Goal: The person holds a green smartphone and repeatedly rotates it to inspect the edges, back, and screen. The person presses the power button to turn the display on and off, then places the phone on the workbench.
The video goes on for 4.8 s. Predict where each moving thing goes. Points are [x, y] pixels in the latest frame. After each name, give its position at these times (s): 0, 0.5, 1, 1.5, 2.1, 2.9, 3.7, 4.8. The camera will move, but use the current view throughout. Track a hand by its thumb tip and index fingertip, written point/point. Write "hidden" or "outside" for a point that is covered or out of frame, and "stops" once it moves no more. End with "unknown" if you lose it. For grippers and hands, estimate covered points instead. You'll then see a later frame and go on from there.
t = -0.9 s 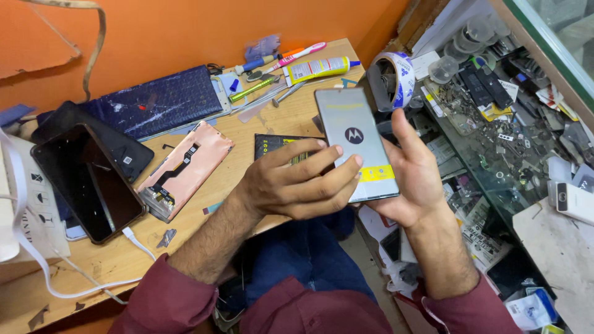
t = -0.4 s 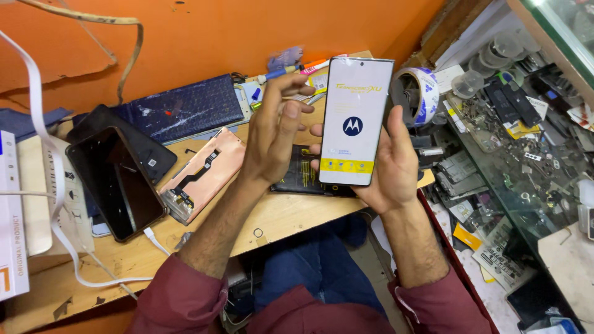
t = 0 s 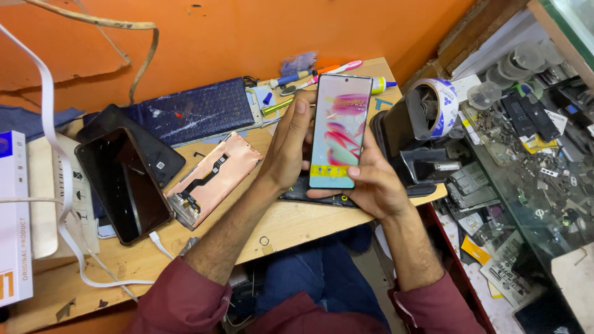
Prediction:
green smartphone with yellow screen label: [340, 132] [344, 139] [345, 140] [352, 141] [340, 137] [345, 139] [338, 139] [347, 138]
left hand: [300, 103]/[331, 99] [311, 115]/[339, 115] [314, 117]/[338, 114] [331, 132]/[346, 110] [310, 115]/[333, 100] [313, 119]/[337, 101] [289, 96]/[318, 102] [307, 102]/[319, 107]
right hand: [354, 170]/[340, 112] [338, 187]/[349, 124] [339, 175]/[350, 121] [347, 168]/[355, 119] [348, 175]/[346, 121] [359, 170]/[350, 120] [349, 172]/[346, 115] [354, 154]/[343, 118]

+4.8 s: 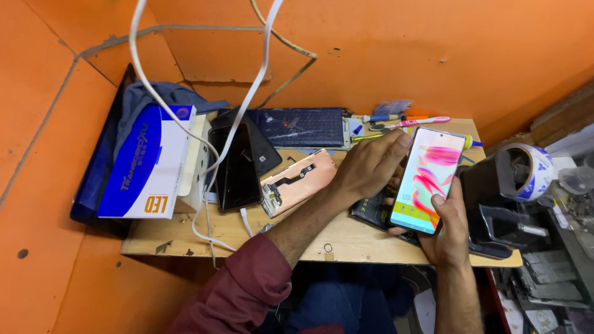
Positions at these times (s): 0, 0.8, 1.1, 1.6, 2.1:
green smartphone with yellow screen label: [428, 181] [426, 203] [396, 197] [391, 199] [386, 201]
left hand: [406, 138]/[409, 147] [378, 150]/[376, 149] [381, 138]/[386, 135] [380, 132]/[384, 133] [378, 123]/[377, 121]
right hand: [436, 195]/[429, 163] [442, 195]/[433, 188] [399, 203]/[419, 180] [370, 234]/[417, 192] [415, 193]/[423, 185]

